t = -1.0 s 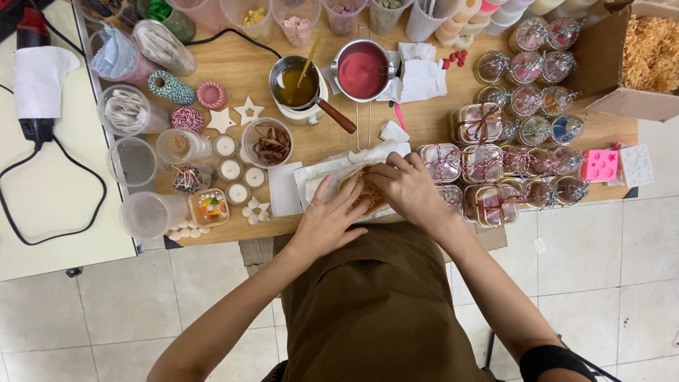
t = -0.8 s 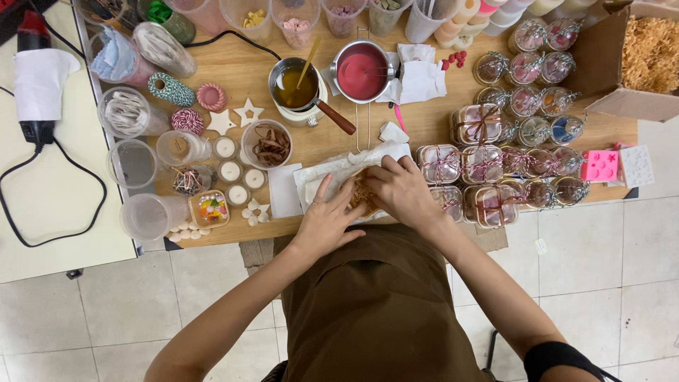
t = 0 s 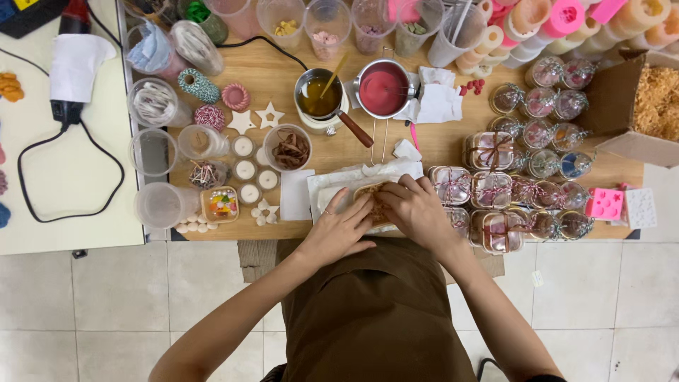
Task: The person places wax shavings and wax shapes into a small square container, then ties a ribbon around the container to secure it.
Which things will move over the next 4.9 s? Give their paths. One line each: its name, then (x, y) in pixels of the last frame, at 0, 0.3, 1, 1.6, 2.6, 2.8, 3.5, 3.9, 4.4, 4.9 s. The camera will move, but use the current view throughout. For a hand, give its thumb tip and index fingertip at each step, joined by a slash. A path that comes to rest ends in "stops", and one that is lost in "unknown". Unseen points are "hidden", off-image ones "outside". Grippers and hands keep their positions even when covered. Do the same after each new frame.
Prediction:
orange wax shape: (10, 87) (10, 87) (10, 87) (10, 87) outside (158, 145) (419, 223) (404, 222) (397, 223) (396, 224)
left hand: (373, 246)/(365, 220) (378, 253)/(370, 225) outside outside outside (129, 128)/(128, 110) (402, 201)/(397, 190) (384, 236)/(379, 220) (391, 260)/(385, 243) (390, 270)/(385, 250)
right hand: (386, 210)/(379, 193) (385, 213)/(379, 196) (303, 214)/(292, 196) (339, 193)/(335, 181) (177, 194)/(161, 146) (201, 207)/(201, 127) (417, 243)/(431, 200) (401, 238)/(414, 202) (394, 238)/(404, 201) (395, 236)/(404, 204)

